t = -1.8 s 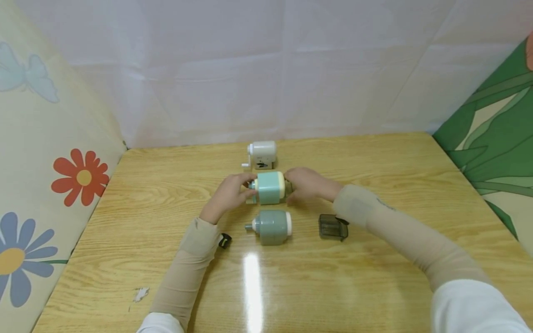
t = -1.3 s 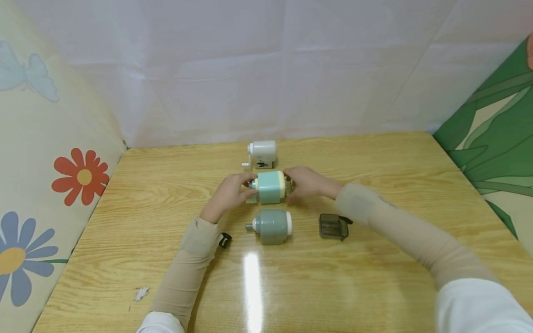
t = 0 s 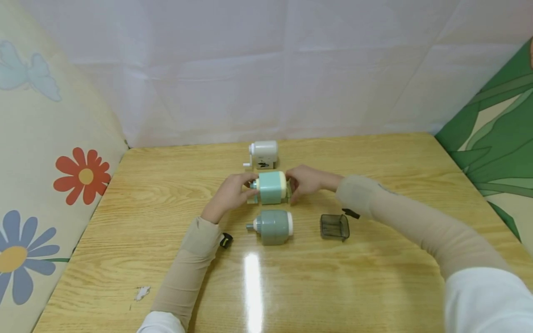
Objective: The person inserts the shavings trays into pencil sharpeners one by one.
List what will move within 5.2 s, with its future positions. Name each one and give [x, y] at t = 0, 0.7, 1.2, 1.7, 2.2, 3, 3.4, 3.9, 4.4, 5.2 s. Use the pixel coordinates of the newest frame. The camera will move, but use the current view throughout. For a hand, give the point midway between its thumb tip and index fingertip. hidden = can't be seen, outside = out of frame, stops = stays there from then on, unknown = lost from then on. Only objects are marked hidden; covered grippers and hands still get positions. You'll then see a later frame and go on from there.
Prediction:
right hand: [298, 193] [298, 194] [298, 195] [296, 196] [295, 195] [292, 193] [296, 192] [308, 191] [331, 209] [352, 226]

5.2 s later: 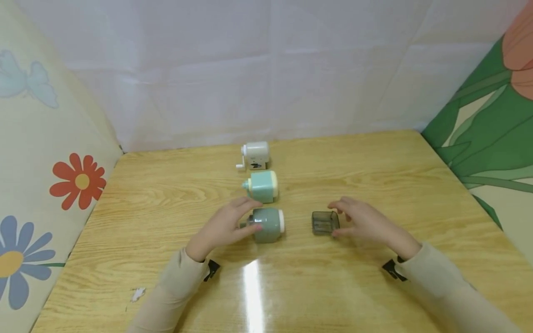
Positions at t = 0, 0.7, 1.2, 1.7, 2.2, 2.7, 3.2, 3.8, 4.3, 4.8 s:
translucent dark gray shavings tray: [326, 223] [325, 222] [325, 222] [323, 222] [319, 222] [317, 224] [314, 224] [311, 224] [308, 224] [304, 225]
right hand: [341, 221] [341, 224] [341, 223] [339, 223] [336, 223] [333, 223] [331, 225] [328, 225] [324, 224] [320, 225]

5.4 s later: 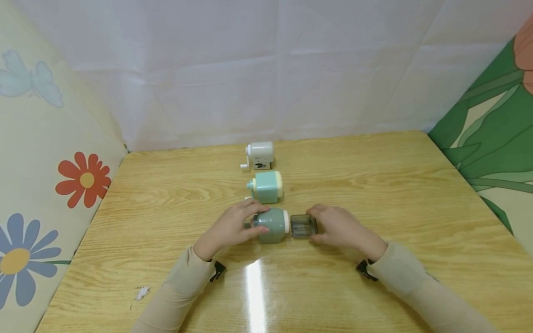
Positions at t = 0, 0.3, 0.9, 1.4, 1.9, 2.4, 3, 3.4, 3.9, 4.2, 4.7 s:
translucent dark gray shavings tray: [304, 226] [302, 226] [300, 225] [296, 225] [295, 225] [295, 225] [295, 224] [295, 225] stops
right hand: [321, 227] [319, 227] [315, 227] [311, 227] [308, 227] [307, 227] [307, 227] [305, 229] [303, 230] [299, 232] [297, 234]

